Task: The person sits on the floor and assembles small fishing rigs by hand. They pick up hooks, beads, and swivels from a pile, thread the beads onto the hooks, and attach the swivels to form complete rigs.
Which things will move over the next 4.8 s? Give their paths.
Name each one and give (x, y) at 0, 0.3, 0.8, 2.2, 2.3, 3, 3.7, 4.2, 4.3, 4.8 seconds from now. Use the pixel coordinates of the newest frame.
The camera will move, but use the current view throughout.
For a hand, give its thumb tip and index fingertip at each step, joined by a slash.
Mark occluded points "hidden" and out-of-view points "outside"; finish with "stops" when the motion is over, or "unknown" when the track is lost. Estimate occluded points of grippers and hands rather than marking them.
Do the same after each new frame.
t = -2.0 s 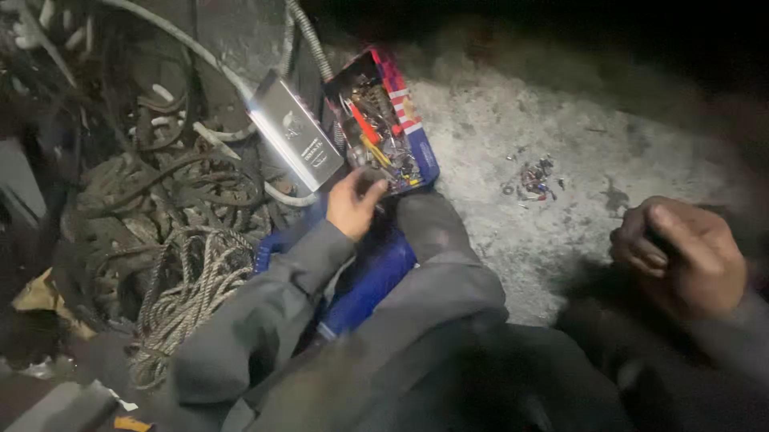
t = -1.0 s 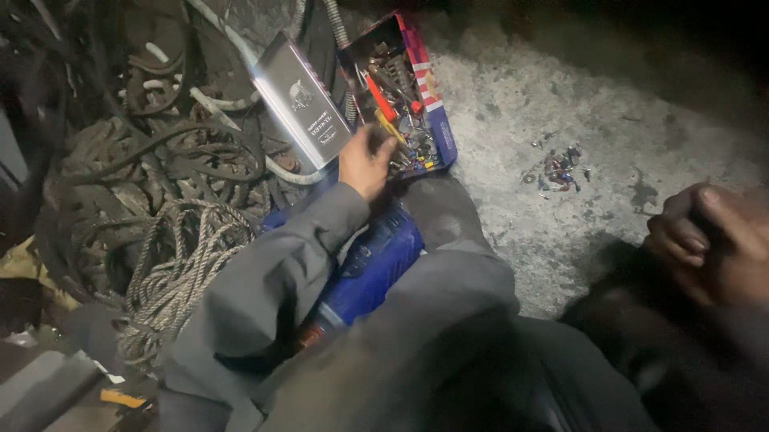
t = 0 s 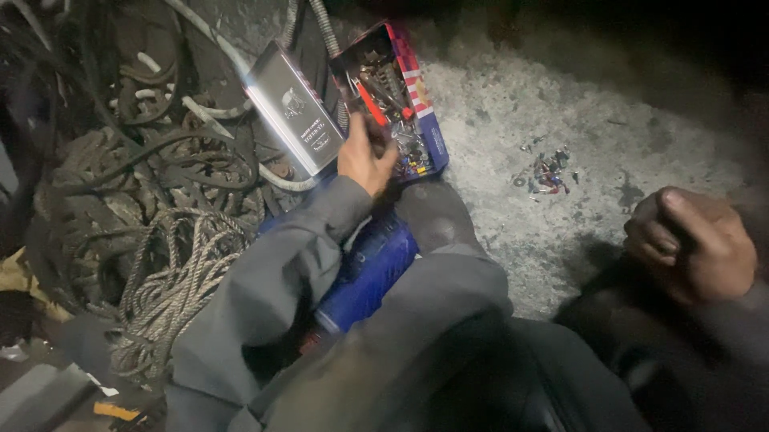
small red-sleeved metal connector: hidden hidden (581, 211) (633, 204) (633, 203) (615, 215) (610, 227) (608, 243) (604, 244) (600, 253)
bunch of small metal fittings: hidden hidden (692, 246) (714, 252) (716, 254) (707, 261) hidden hidden hidden hidden
left hand: (390, 144)/(375, 126) (404, 146)/(394, 131) (570, 201)/(543, 184) (615, 214)/(583, 202) (613, 212)/(581, 202) (602, 212)/(608, 182) (590, 228)/(594, 199) (596, 244)/(597, 218) (595, 246)/(595, 220) (585, 256)/(588, 234)
right hand: (670, 191)/(672, 238) (597, 207)/(583, 196) (588, 234)/(609, 220) (625, 214)/(641, 212) (623, 216)/(640, 215) (614, 230)/(626, 227) (623, 240)/(629, 234) (626, 250)/(626, 245) (625, 251)/(625, 247) (632, 262)/(628, 256)

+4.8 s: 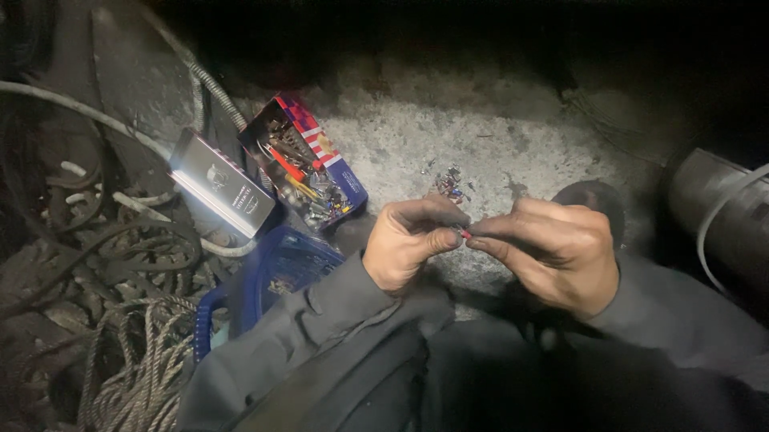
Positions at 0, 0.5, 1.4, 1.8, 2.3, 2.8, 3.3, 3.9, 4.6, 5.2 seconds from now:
bunch of small metal fittings: hidden hidden (532, 226) (528, 225) (526, 223) (520, 222) hidden hidden (512, 225) hidden
left hand: (462, 240)/(463, 221) (468, 245)/(466, 225) (452, 213)/(458, 192) (460, 223)/(462, 206) (461, 216)/(467, 207) (459, 214)/(466, 206) (459, 218)/(467, 205) (460, 223)/(467, 213) (455, 218)/(461, 209) (301, 207)/(297, 207)
right hand: (478, 235)/(473, 231) (478, 237)/(472, 234) (473, 230)/(470, 223) (482, 223)/(479, 226) (477, 225)/(473, 229) (474, 232)/(474, 222) (482, 226)/(479, 225) (485, 235)/(467, 225) (479, 236)/(471, 234) (523, 178)/(541, 212)

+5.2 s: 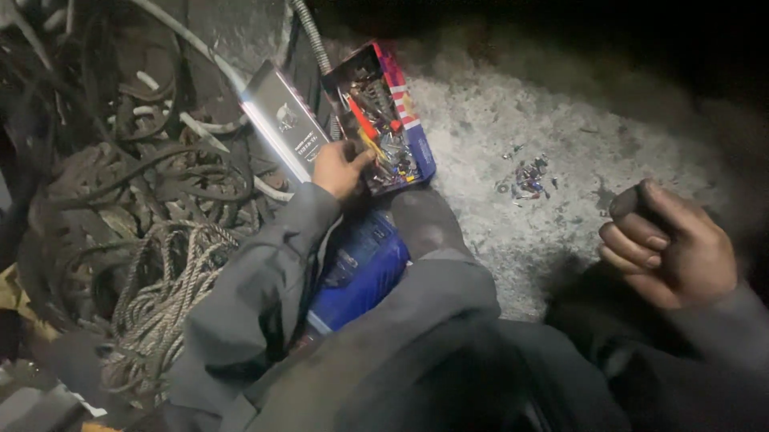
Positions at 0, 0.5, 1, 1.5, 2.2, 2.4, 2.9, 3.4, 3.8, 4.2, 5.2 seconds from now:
left hand: (367, 157)/(362, 156) (368, 134)/(356, 130) (501, 164)/(505, 145) (493, 169)/(512, 153) (509, 166)/(506, 157) (510, 166)/(506, 152) (508, 172)/(508, 162) (508, 173)/(534, 150) (514, 160)/(513, 155) (468, 178)/(470, 172) (375, 156)/(375, 141)
right hand: (653, 183)/(665, 226) (668, 186)/(674, 213) (701, 182)/(681, 222) (692, 184)/(679, 229) (681, 186)/(661, 220) (682, 190)/(665, 224) (680, 189)/(666, 234) (673, 189)/(652, 216) (668, 190)/(655, 230) (668, 188)/(653, 227) (670, 171)/(661, 205)

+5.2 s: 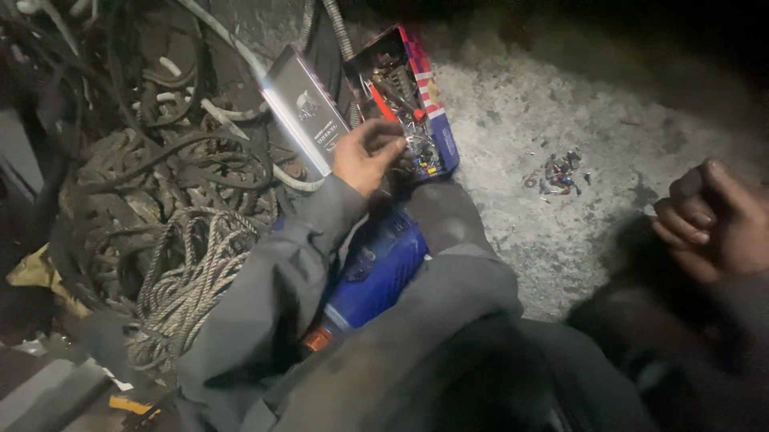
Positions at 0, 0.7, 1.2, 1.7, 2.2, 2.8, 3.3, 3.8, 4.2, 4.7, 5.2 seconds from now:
small silver forked connector: hidden (575, 237) (581, 247) (578, 257) (575, 257) (577, 254) (578, 257) (575, 256) hidden hidden hidden
bunch of small metal fittings: hidden (654, 252) (639, 253) (624, 255) (630, 258) (630, 260) hidden hidden hidden hidden hidden
left hand: (399, 146)/(398, 131) (573, 238)/(575, 229) (575, 248)/(574, 236) (577, 256)/(577, 245) (564, 260)/(567, 244) (569, 264)/(581, 240) (570, 263)/(580, 242) (568, 266)/(573, 244) (402, 173)/(398, 155) (392, 175)/(400, 161) (397, 171)/(397, 163)
right hand: (715, 163)/(704, 198) (591, 237)/(593, 236) (581, 257)/(595, 243) (581, 244)/(572, 249) (590, 244)/(581, 252) (590, 247)/(579, 262) (590, 250)/(579, 264) (593, 251)/(579, 261) (642, 224)/(612, 251) (649, 213)/(650, 253) (656, 209)/(664, 248)

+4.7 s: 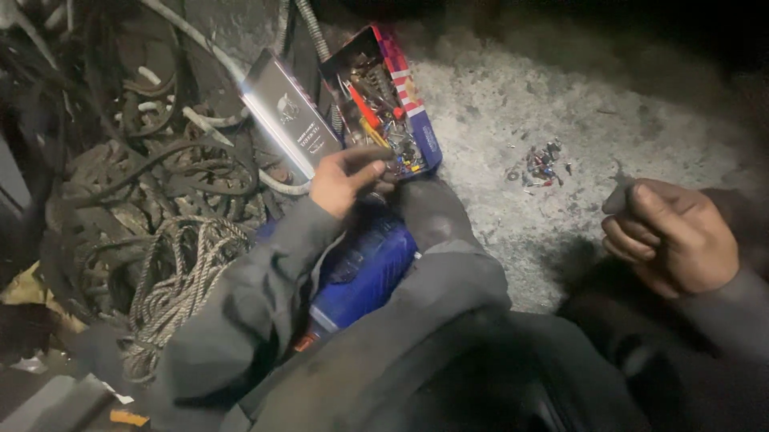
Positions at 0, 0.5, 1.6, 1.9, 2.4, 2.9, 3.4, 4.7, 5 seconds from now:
small silver metal connector: hidden hidden hidden hidden (557, 178) (575, 218) (583, 234) hidden hidden
left hand: (380, 167)/(388, 152) (385, 163)/(385, 155) (490, 84)/(491, 60) (509, 84)/(506, 70) (540, 168)/(545, 165) (564, 213)/(563, 201) (576, 237)/(571, 219) (522, 214)/(524, 203) (516, 248)/(521, 245)
right hand: (642, 188)/(645, 229) (650, 184)/(659, 224) (687, 170)/(658, 203) (681, 174)/(659, 211) (657, 179)/(651, 221) (583, 234)/(584, 220) (592, 226)/(591, 220) outside/(764, 219) (735, 181)/(706, 220)

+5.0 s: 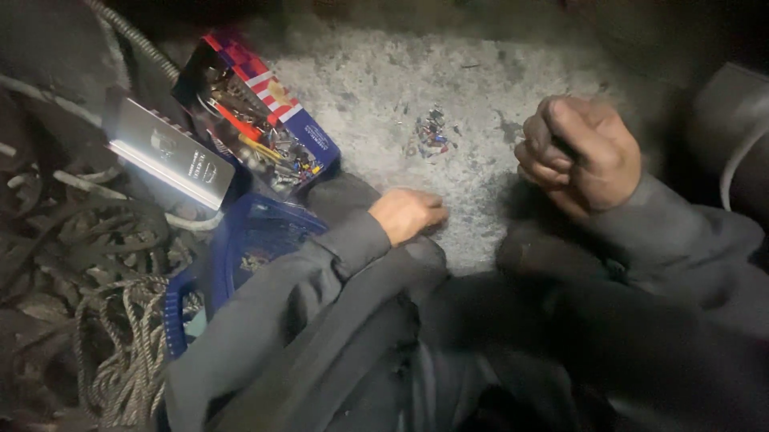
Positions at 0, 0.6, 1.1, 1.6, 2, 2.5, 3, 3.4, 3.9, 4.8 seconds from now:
left hand: (434, 219)/(438, 214) (460, 214)/(460, 197) (411, 162)/(426, 154) (413, 166)/(428, 165) (376, 170)/(378, 150) (247, 158)/(248, 148) (390, 142)/(383, 121) (401, 126)/(394, 116) (268, 169)/(249, 158) (415, 106)/(402, 102)
right hand: (553, 105)/(546, 147) (578, 80)/(555, 136) (536, 89)/(542, 145) (538, 93)/(539, 148) (539, 97)/(544, 135) (551, 79)/(560, 121) (565, 81)/(545, 126) (541, 89)/(544, 141) (536, 86)/(537, 132) (545, 76)/(543, 131)

